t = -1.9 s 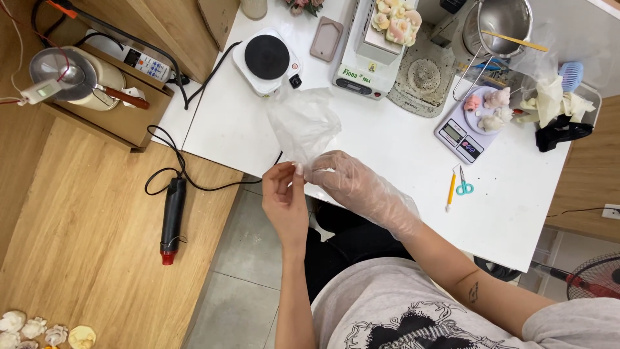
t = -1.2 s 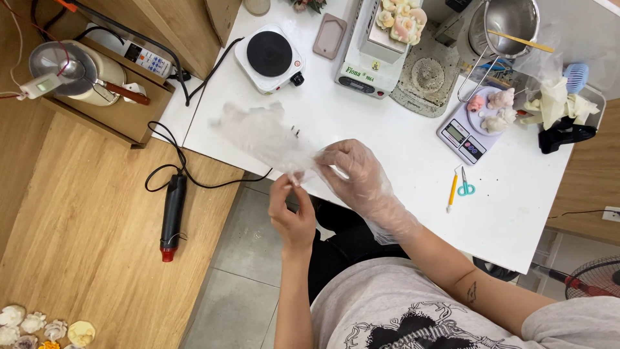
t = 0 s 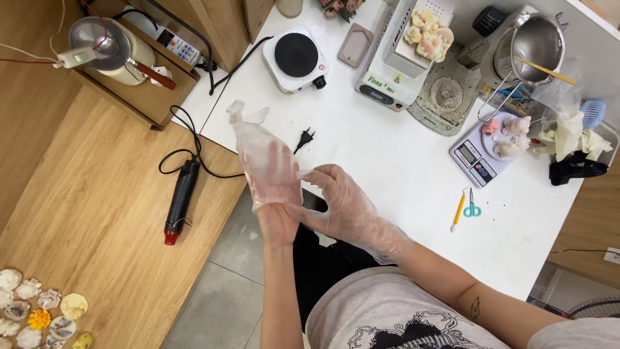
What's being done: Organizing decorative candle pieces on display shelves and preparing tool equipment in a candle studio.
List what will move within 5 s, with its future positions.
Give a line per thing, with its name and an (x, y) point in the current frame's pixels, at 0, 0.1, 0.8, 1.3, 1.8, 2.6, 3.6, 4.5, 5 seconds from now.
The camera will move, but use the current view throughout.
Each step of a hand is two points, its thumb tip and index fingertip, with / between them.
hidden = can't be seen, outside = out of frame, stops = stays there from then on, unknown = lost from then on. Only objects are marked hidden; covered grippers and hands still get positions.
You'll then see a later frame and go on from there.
black heat gun with red nozzle: (181, 202) (181, 202) (181, 202) (178, 199) (196, 206) (241, 209) (185, 210) (297, 253) (175, 240)
left hand: (253, 178)/(252, 149) (255, 181)/(247, 152) (163, 229)/(185, 181) (190, 217)/(148, 210) (188, 230)/(194, 220) (241, 259)/(234, 237) (211, 251)/(191, 238) (263, 302)/(248, 271) (181, 284)/(145, 282)
right hand: (299, 208)/(306, 176) (293, 204)/(297, 188) (253, 295)/(248, 295) (252, 300)/(263, 289) (245, 230)/(249, 201) (242, 154)/(232, 138) (243, 223)/(233, 202) (210, 133)/(212, 129) (294, 226)/(303, 210)

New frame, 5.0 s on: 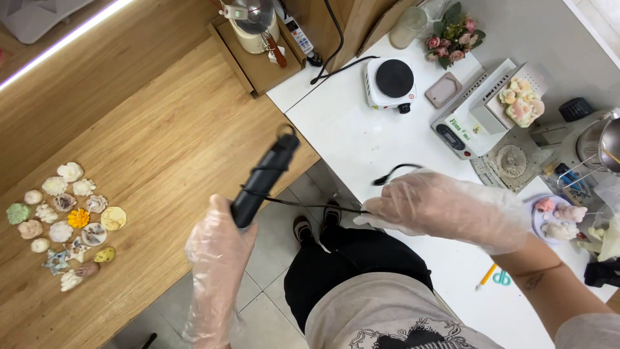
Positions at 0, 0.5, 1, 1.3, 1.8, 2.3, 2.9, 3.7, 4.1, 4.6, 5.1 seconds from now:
black heat gun with red nozzle: (262, 184) (299, 189) (360, 261) (268, 178) (356, 214) (354, 226) (368, 203) (247, 99) (241, 54) stops
left hand: (256, 223)/(230, 207) (300, 238)/(274, 218) (312, 269)/(314, 239) (285, 222)/(263, 207) (339, 258)/(333, 225) (349, 247)/(351, 202) (351, 225)/(340, 181) (268, 116)/(258, 110) (253, 63)/(229, 61) (251, 51)/(220, 54) (251, 41)/(225, 49)
right hand: (377, 209)/(387, 200) (349, 187)/(340, 176) (348, 179)/(365, 165) (342, 220)/(353, 214) (352, 196)/(340, 189) (381, 237)/(375, 229) (352, 179)/(346, 182) (249, 107)/(259, 96) (247, 43)/(255, 44) (252, 69)/(260, 58) (257, 87)/(271, 78)

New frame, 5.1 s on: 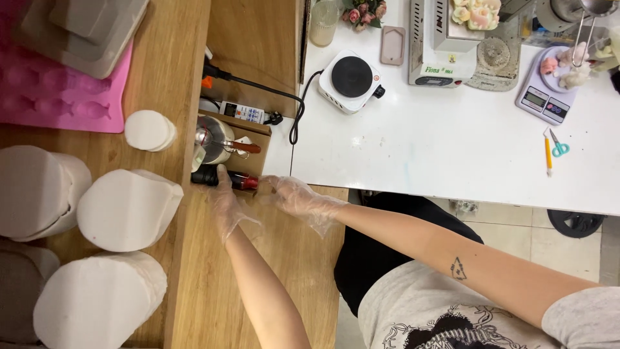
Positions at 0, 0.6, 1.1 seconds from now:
left hand: (219, 166)/(199, 183) (244, 164)/(263, 182) (183, 179)/(154, 197)
right hand: (263, 201)/(262, 179) (346, 194)/(344, 179) (381, 172)/(377, 161)

